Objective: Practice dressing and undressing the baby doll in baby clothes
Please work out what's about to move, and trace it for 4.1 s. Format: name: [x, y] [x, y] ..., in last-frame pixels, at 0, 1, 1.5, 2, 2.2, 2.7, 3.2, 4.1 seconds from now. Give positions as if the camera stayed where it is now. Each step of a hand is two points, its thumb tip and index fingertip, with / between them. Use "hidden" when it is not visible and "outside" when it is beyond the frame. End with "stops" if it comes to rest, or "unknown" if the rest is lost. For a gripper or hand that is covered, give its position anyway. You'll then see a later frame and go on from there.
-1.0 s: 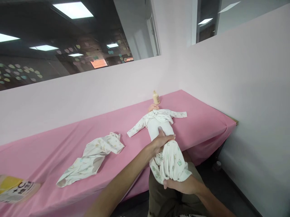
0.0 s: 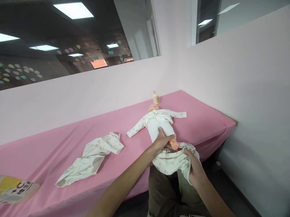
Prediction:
white baby pants with green print: [174, 160] [172, 152] [172, 154] [172, 154] [173, 153] [172, 153] [171, 150] [165, 150]
left hand: [176, 135]/[160, 129] [178, 159]/[178, 148] [172, 147]/[174, 150] [171, 146]/[175, 149] [173, 147]/[175, 143] [172, 144]/[177, 145] [168, 143]/[171, 137] [154, 144]/[154, 149]
right hand: [182, 149]/[182, 144] [176, 139]/[174, 141] [174, 142]/[176, 146] unknown

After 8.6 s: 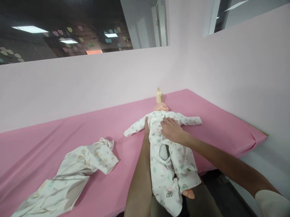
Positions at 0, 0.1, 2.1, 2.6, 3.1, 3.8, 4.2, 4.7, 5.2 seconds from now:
white baby pants with green print: [172, 162] [172, 162] [172, 156] [172, 156] [173, 155] [175, 153] [176, 153] [177, 152] [176, 156]
white printed long-sleeved baby shirt: [161, 116] [161, 116] [161, 116] [161, 116] [166, 113] [167, 114] [168, 114] [168, 113] [166, 114]
right hand: [164, 130]/[163, 129] [165, 131]/[163, 129] [167, 117]/[165, 120] [169, 115]/[170, 118] [179, 116]/[179, 118] [170, 117]/[173, 118] [179, 109]/[179, 115] [173, 111]/[174, 114] [165, 114]/[166, 109]

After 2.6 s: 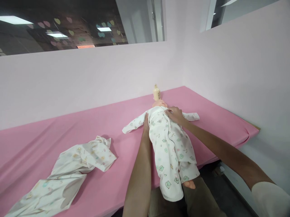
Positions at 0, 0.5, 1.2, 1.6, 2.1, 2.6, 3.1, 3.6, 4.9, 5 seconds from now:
white baby pants with green print: [171, 151] [172, 150] [173, 148] [174, 148] [176, 147] [175, 151] stops
white printed long-sleeved baby shirt: [159, 110] [164, 110] [165, 110] [166, 110] [166, 109] [164, 111] [165, 114] [166, 117] stops
right hand: [166, 111]/[168, 114] [177, 112]/[176, 114] [168, 114]/[170, 114] [176, 106]/[177, 112] [170, 107]/[172, 110] [163, 111]/[164, 105] [182, 117]/[182, 119] [183, 123]/[178, 119] [183, 129]/[184, 131] [182, 126]/[179, 124]

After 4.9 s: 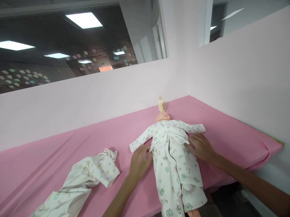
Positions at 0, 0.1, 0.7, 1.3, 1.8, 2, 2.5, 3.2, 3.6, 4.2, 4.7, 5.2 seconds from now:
left hand: [149, 151]/[149, 154] [150, 145]/[151, 144] [164, 151]/[166, 156] [161, 130]/[165, 124] [162, 125]/[165, 122] [163, 124]/[164, 126] [163, 123]/[164, 124] [162, 129]/[163, 127] [164, 130]/[165, 127] [165, 129]/[166, 131] [164, 130]/[167, 130] [163, 129]/[165, 129]
right hand: [188, 143]/[189, 144] [186, 139]/[184, 137] [173, 150]/[176, 157] [164, 121]/[163, 122] [165, 120]/[164, 121] [165, 119]/[165, 121] [167, 120]/[166, 123] [165, 129]/[168, 131] [168, 125]/[168, 129] [169, 127]/[169, 130] [169, 128]/[169, 130] [168, 128]/[170, 128]

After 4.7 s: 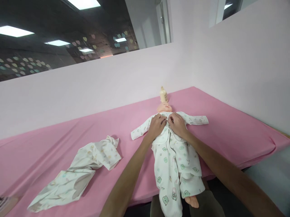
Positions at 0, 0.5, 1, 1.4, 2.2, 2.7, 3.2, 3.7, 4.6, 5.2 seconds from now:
white printed long-sleeved baby shirt: [168, 127] [168, 127] [168, 124] [167, 123] [178, 117] [175, 118] [172, 120] [175, 120] [177, 120] [183, 120]
left hand: [165, 120]/[168, 120] [164, 120]/[166, 119] [165, 123]/[166, 120] [167, 130]/[170, 126] [133, 122]/[136, 123] [147, 122]/[144, 122] [138, 128]/[139, 131] [138, 131]/[138, 135] [140, 133]/[138, 135] [137, 118]/[138, 117]
right hand: [170, 118]/[169, 121] [169, 118]/[171, 119] [172, 125]/[172, 129] [173, 127]/[173, 130] [200, 113]/[199, 117] [175, 115]/[175, 111] unknown

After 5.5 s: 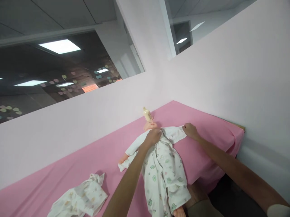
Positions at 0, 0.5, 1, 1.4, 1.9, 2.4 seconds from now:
white printed long-sleeved baby shirt: [170, 134] [171, 133] [172, 133] [176, 134] stops
left hand: [160, 132]/[163, 131] [164, 137]/[164, 131] [164, 136]/[164, 131] [170, 133]/[171, 131] [173, 134]/[170, 131] [172, 132]/[169, 129]
right hand: [184, 127]/[185, 131] [189, 126]/[189, 129] [188, 125]/[188, 125] [172, 130]/[174, 130] [182, 127]/[183, 128] [182, 129]/[183, 131]

